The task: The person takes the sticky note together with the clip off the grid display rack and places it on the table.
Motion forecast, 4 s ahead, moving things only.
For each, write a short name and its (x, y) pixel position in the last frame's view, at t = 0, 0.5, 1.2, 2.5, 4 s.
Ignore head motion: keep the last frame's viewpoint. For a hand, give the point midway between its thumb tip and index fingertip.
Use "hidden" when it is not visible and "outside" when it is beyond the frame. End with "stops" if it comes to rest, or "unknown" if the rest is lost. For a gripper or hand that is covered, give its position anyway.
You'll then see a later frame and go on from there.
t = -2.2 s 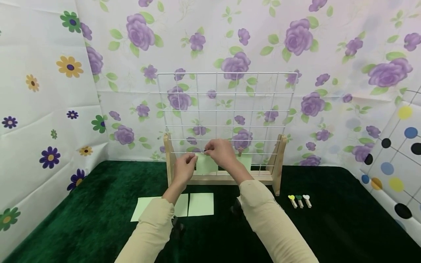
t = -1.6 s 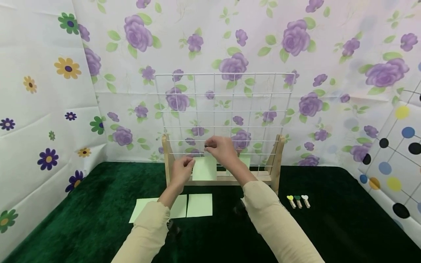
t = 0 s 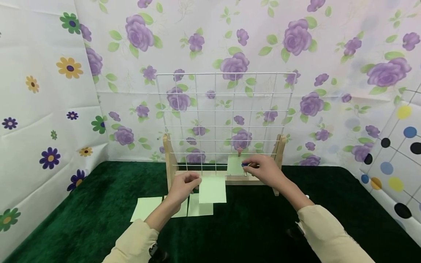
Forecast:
light green sticky note: (212, 189) (219, 198) (229, 202) stops
wooden clip with blue heart: (245, 169) (263, 177) (293, 185) (315, 199) (315, 199)
left hand: (200, 177) (206, 186) (215, 191) (213, 191) (209, 176)
right hand: (240, 165) (258, 173) (285, 179) (308, 193) (293, 178)

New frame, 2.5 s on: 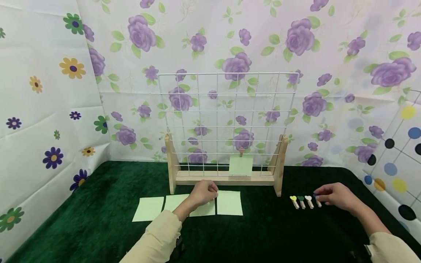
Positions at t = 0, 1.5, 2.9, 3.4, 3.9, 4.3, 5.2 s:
left hand: (215, 192) (211, 177) (225, 163) (226, 160) (228, 159) stops
right hand: (310, 194) (295, 178) (245, 152) (238, 149) (236, 148) (235, 149) (236, 152)

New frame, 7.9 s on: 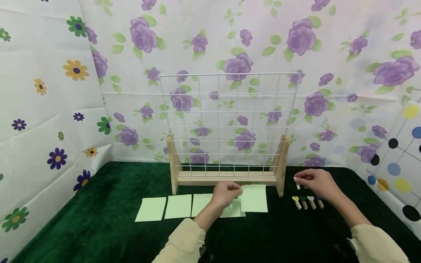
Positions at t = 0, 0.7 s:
wooden clip with pink heart: (297, 183) (327, 195)
right hand: (289, 177) (318, 189)

